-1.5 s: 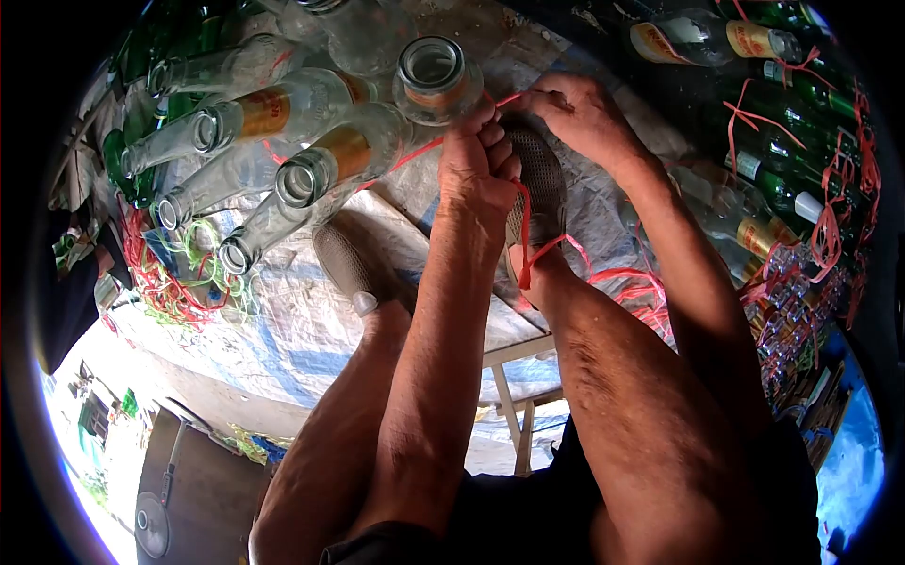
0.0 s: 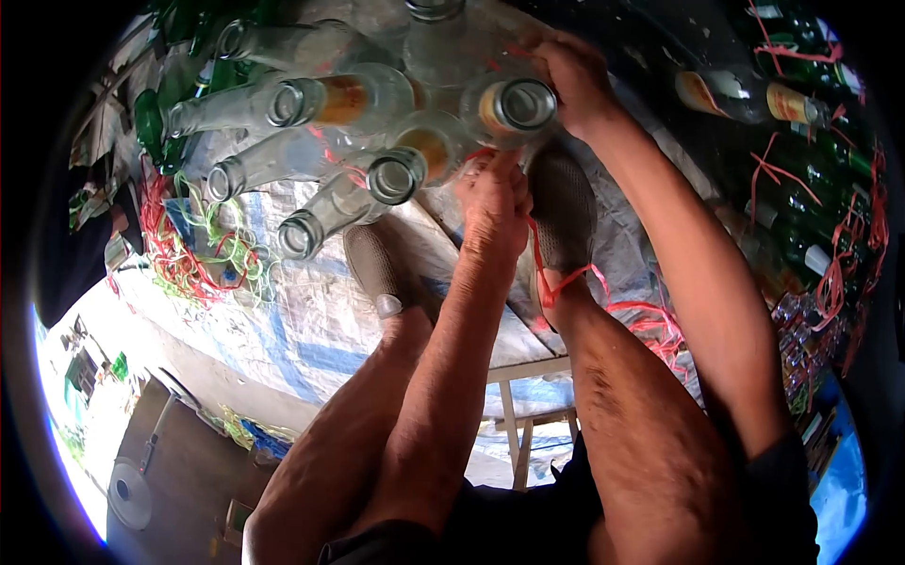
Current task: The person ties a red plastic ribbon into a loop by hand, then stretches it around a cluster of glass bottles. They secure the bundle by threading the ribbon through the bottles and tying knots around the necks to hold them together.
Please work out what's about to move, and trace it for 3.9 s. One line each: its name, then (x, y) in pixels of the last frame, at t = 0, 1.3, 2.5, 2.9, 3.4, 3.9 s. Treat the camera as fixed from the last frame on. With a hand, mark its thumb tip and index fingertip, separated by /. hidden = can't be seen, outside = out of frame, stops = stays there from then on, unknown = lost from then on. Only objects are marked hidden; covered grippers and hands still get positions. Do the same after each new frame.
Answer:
red plastic ribbon: (536, 247) (547, 242) (560, 230) (554, 235) (552, 238) (559, 245)
left hand: (518, 144)/(496, 168) (528, 141)/(528, 159) (547, 144)/(557, 151) (545, 149)/(540, 167) (543, 151)/(536, 168) (521, 159)/(535, 166)
right hand: (536, 47)/(521, 43) (584, 89)/(572, 80) (593, 136)/(588, 130) (538, 146)/(539, 144) (529, 144)/(522, 141) (528, 146)/(524, 147)

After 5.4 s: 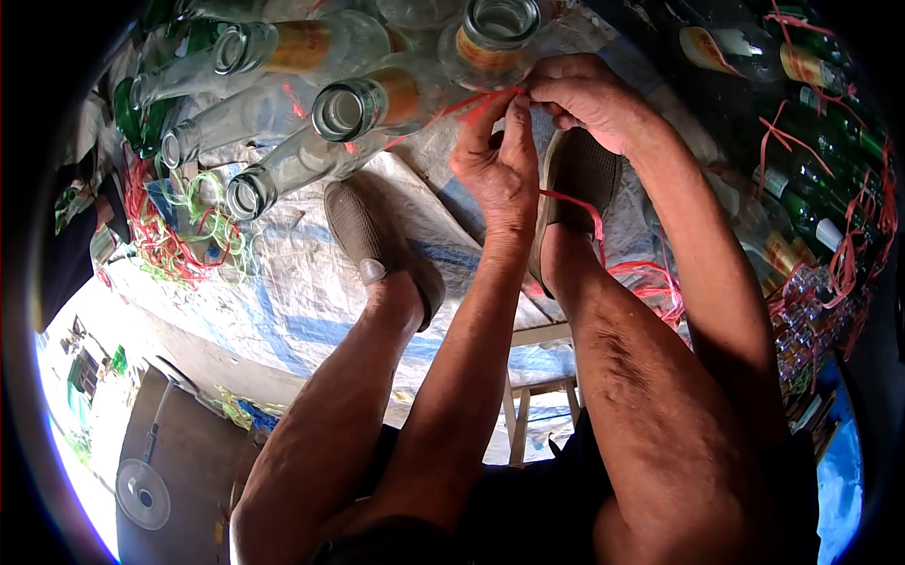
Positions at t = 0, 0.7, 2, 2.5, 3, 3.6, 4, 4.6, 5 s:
red plastic ribbon: (495, 97) (518, 100) (507, 99) (506, 99) (501, 93) (501, 92) (499, 93) (495, 102) (523, 91)
left hand: (519, 100)/(512, 93) (519, 93)/(511, 94) (513, 80)/(512, 81) (519, 84)/(512, 80) (521, 90)/(507, 81) (520, 89)/(511, 84) (521, 88)/(514, 85) (517, 88)/(514, 85) (515, 93)/(510, 91)
right hand: (527, 89)/(524, 96) (528, 91)/(523, 99) (534, 84)/(525, 77) (540, 92)/(534, 107) (534, 92)/(524, 97) (536, 87)/(530, 98) stops

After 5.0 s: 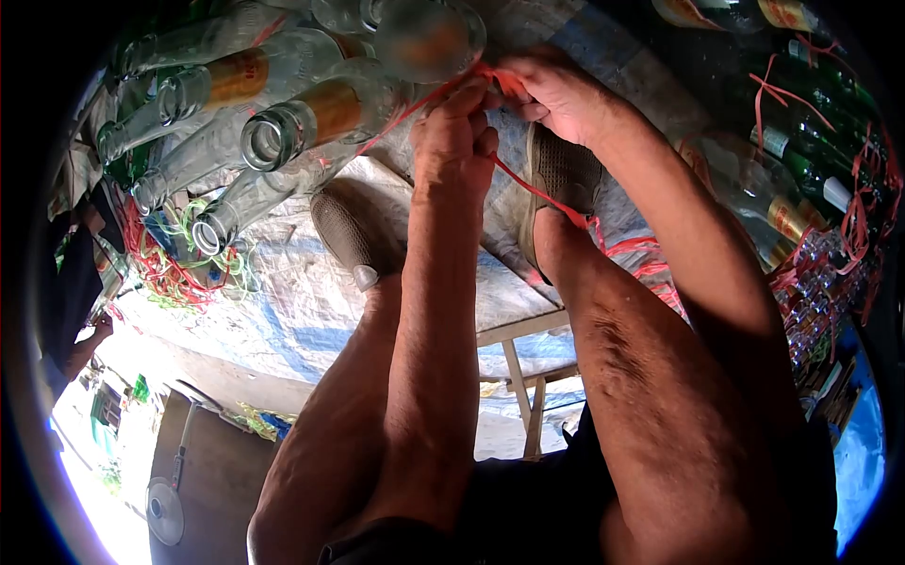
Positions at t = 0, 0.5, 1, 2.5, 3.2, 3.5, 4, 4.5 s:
red plastic ribbon: (488, 75) (483, 75) (483, 77) (490, 91) (489, 107) (488, 108) (487, 123) (556, 176)
left hand: (480, 78)/(475, 76) (467, 87)/(460, 89) (473, 91)/(472, 104) (415, 170)/(409, 165) (323, 116)/(292, 118) (340, 137)/(300, 133) (360, 168)/(297, 151) (357, 171)/(278, 155)
right hand: (485, 64)/(499, 79) (478, 47)/(497, 59) (475, 47)/(495, 67) (517, 129)/(524, 143) (544, 154)/(554, 151) (542, 155)/(551, 150) (554, 150)/(561, 124) unknown

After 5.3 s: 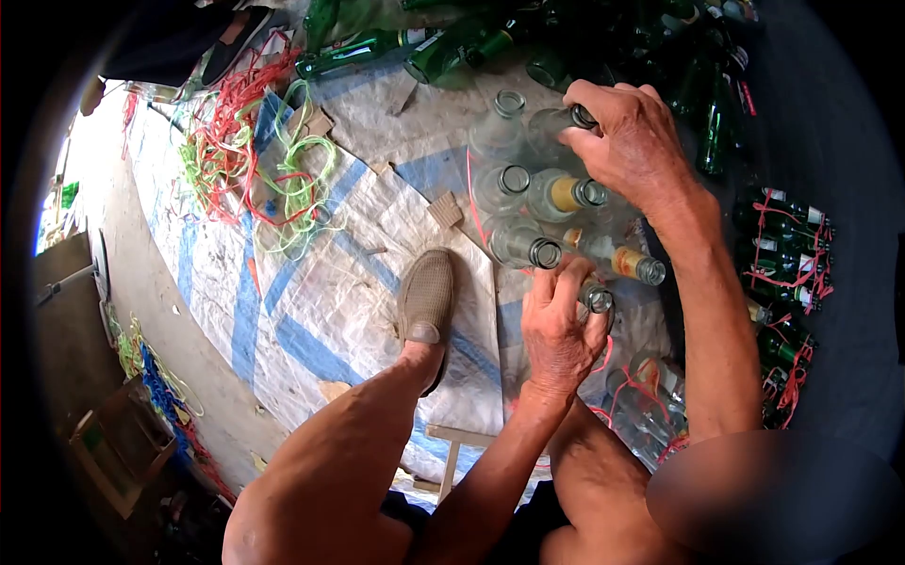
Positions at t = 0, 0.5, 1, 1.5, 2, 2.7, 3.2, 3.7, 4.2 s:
clear bottle with yellow body label and gold neck: (743, 315) (743, 315) (743, 315) (743, 315) (743, 315) (728, 300) (723, 298) (759, 324) (697, 309)
clear bottle with gold neck label: (563, 195) (563, 195) (563, 192) (563, 175) (564, 172) stops
right hand: (571, 130)/(581, 107) (577, 123)/(590, 98) (584, 209)/(600, 190) (582, 183)/(598, 167) (589, 186)/(607, 162) (750, 306)/(744, 312) (745, 295)/(742, 303) (831, 347)/(837, 350) (846, 396)/(839, 338)

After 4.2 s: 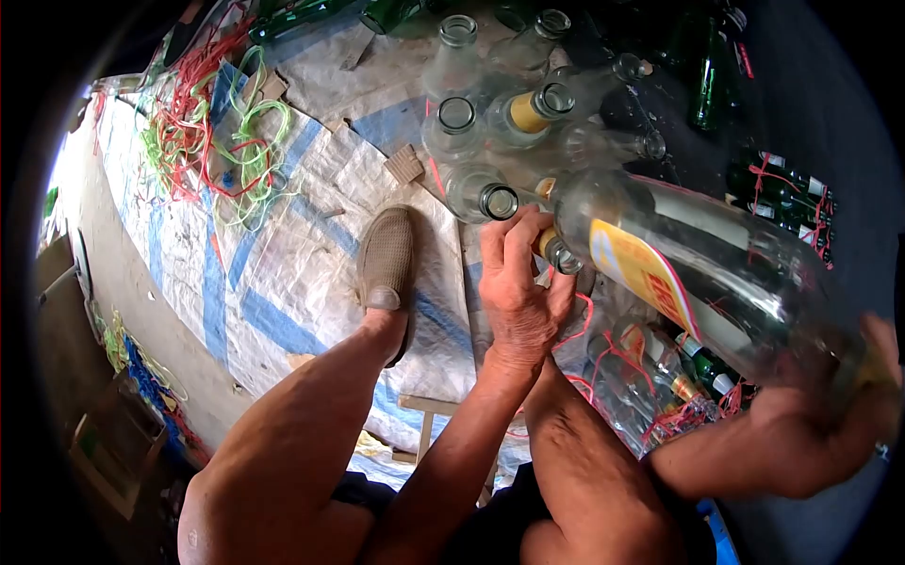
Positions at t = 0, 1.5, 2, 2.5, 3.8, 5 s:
red plastic ribbon: (587, 311) (587, 311) (587, 311) (587, 311) (587, 311) (557, 258)
clear bottle with yellow body label and gold neck: (693, 275) (584, 167) (569, 158) (565, 155) (545, 170) (544, 170)
left hand: (563, 255)/(546, 219) (567, 263)/(547, 224) (561, 261)/(546, 227) (561, 254)/(546, 220) (562, 265)/(549, 224) (581, 273)/(572, 238)
right hand: (876, 417)/(871, 334) (573, 156)/(599, 150) (560, 163)/(587, 147) (557, 162)/(583, 148) (552, 184)/(579, 167) (539, 285)/(560, 255)

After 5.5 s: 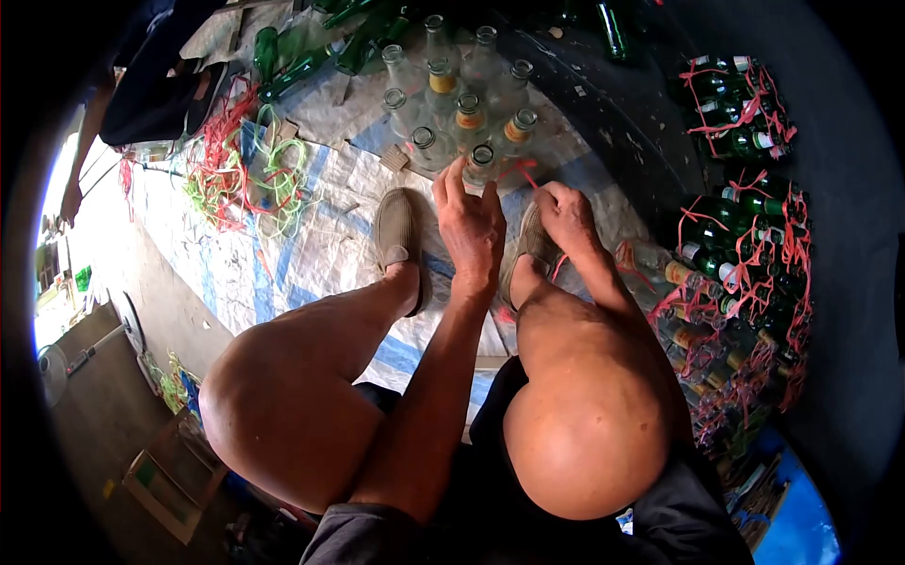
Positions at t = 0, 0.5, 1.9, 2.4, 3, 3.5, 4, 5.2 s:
red plastic ribbon: (529, 174) (529, 163) (516, 123) (517, 110) (539, 123) (535, 135) (530, 139) (528, 142)
left hand: (489, 182)/(469, 161) (525, 187)/(503, 147) (527, 135)/(501, 111) (523, 135)/(505, 109) (521, 132)/(505, 109) (525, 134)/(507, 112) (527, 138)/(500, 111) (529, 182)/(525, 148)
right hand: (538, 189)/(539, 196) (548, 163)/(552, 172) (507, 103)/(527, 102) (516, 88)/(536, 92) (540, 122)/(545, 128) (538, 131)/(540, 135) (537, 144)/(532, 134) (528, 180)/(533, 178)

